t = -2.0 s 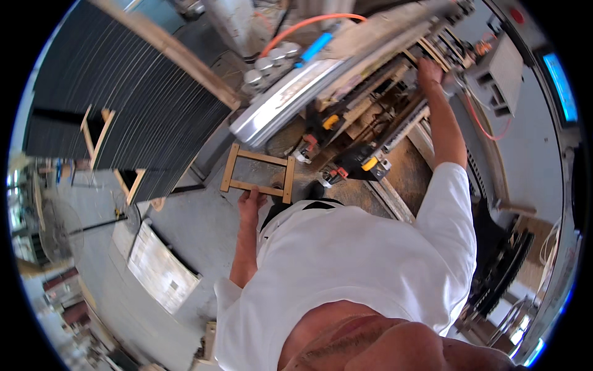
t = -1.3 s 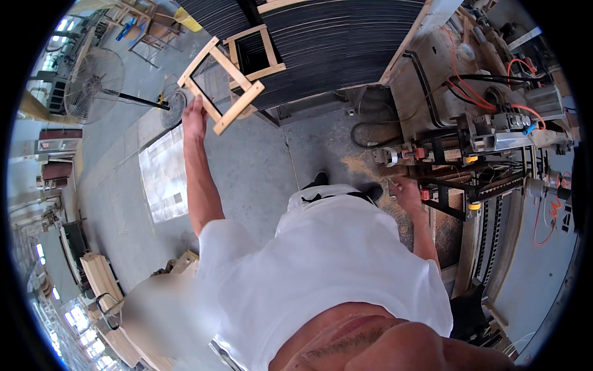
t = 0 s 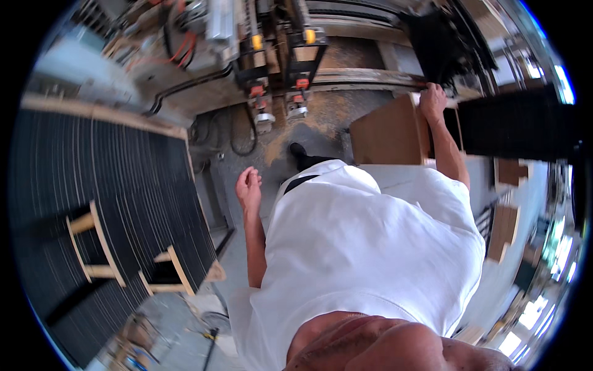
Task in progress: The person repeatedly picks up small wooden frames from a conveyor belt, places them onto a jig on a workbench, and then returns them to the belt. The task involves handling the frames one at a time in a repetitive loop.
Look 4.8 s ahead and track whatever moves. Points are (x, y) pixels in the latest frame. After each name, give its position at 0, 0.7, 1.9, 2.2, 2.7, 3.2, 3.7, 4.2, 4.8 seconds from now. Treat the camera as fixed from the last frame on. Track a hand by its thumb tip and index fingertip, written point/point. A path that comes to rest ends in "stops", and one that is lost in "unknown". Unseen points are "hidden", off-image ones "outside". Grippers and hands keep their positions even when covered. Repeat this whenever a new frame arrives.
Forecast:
small wooden frame: outside outside (290, 28) (286, 61) (290, 64) (283, 87) (270, 88) (250, 136) (185, 303)
small wooden frame: (443, 125) (438, 67) outside outside outside stops
left hand: (251, 172)/(251, 168) (277, 73)/(277, 73) (278, 47)/(283, 50) (282, 91)/(284, 91) (292, 95)/(292, 95) (289, 115)/(288, 111) (278, 116)/(278, 110) (265, 155)/(263, 151) (197, 323)/(197, 318)
right hand: (422, 93)/(426, 89) (431, 78)/(434, 71) outside outside outside outside outside outside (283, 120)/(274, 117)

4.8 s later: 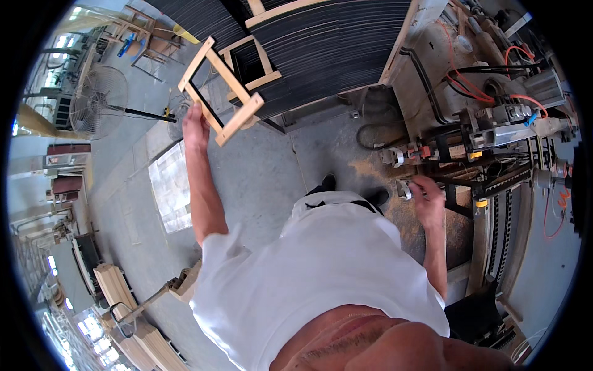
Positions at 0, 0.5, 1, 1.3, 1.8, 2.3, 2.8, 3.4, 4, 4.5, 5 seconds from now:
small wooden frame: (221, 91) (251, 62) (248, 59) (250, 71) stops
small wooden frame: (535, 155) (535, 155) (535, 155) (535, 155) (535, 155) (535, 155) (524, 146) (463, 183) (401, 156) (408, 161) (400, 161)
small wooden frame: hidden hidden hidden (402, 333) (403, 334) (469, 307) (516, 256) (520, 164) (534, 150) stops
left hand: (198, 105)/(204, 104) (229, 63)/(225, 63) (265, 87)/(260, 77) (266, 83)/(260, 69) (390, 171)/(392, 168) (505, 174)/(501, 175) (523, 144)/(522, 147) (433, 176)/(430, 180) (378, 159)/(376, 162) (389, 165)/(385, 168) (382, 168)/(379, 170)
right hand: (415, 186)/(418, 178) (390, 224)/(394, 221) (392, 219)/(391, 219) (406, 239)/(410, 240) (394, 326)/(397, 331) (449, 307)/(455, 307) (494, 267)/(500, 263) (509, 171)/(511, 160) (525, 155)/(524, 154) stops

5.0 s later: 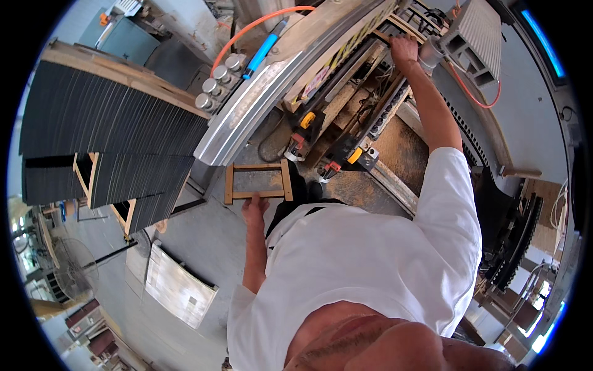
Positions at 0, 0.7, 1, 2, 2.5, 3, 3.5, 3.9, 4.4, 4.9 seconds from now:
small wooden frame: (258, 182) (157, 249) (116, 236) (119, 216) stops
small wooden frame: (400, 33) (394, 42) (394, 42) (394, 42) (394, 42) (394, 42) (394, 42) (379, 47) (341, 143) (263, 183)
small wooden frame: hidden hidden hidden (392, 306) (393, 305) (433, 252) (448, 168) (446, 140) (384, 72) (393, 48)
left hand: (257, 194)/(259, 196) (163, 265)/(164, 258) (115, 249)/(120, 245) (193, 210)/(199, 205) (237, 197)/(241, 195) (271, 180)/(274, 178) (384, 65)/(382, 71) (376, 42)/(379, 44) (318, 151)/(324, 150) (253, 195)/(257, 194)
right hand: (396, 45)/(394, 44) (339, 79)/(340, 69) (258, 212)/(254, 205) (380, 233)/(388, 227) (384, 297)/(394, 300) (425, 249)/(435, 245) (429, 189)/(435, 180) (430, 170)/(434, 160) (382, 89)/(375, 78) (389, 59)/(386, 57)

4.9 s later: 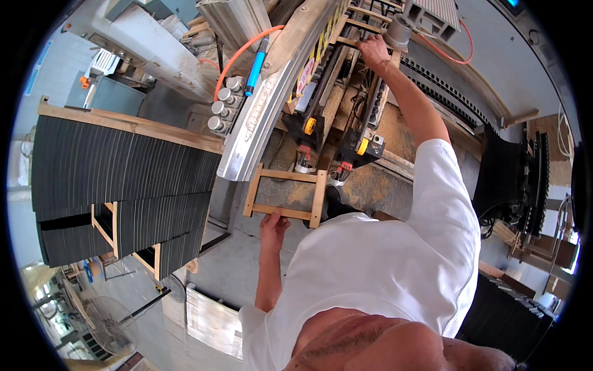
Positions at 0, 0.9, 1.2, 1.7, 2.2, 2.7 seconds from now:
small wooden frame: (284, 195) (284, 191) (279, 195) (238, 229) (154, 294) (145, 248)
small wooden frame: (366, 38) (367, 22) (369, 21) (357, 22) (308, 86) hidden
left hand: (277, 211)/(280, 210) (281, 205)/(282, 206) (278, 208)/(278, 210) (248, 245)/(247, 240) (157, 307)/(158, 301) (140, 256)/(140, 257)
right hand: (366, 50)/(363, 49) (365, 36)/(362, 35) (366, 35)/(364, 34) (360, 30)/(359, 26) (279, 223)/(272, 217) (345, 219)/(345, 213)

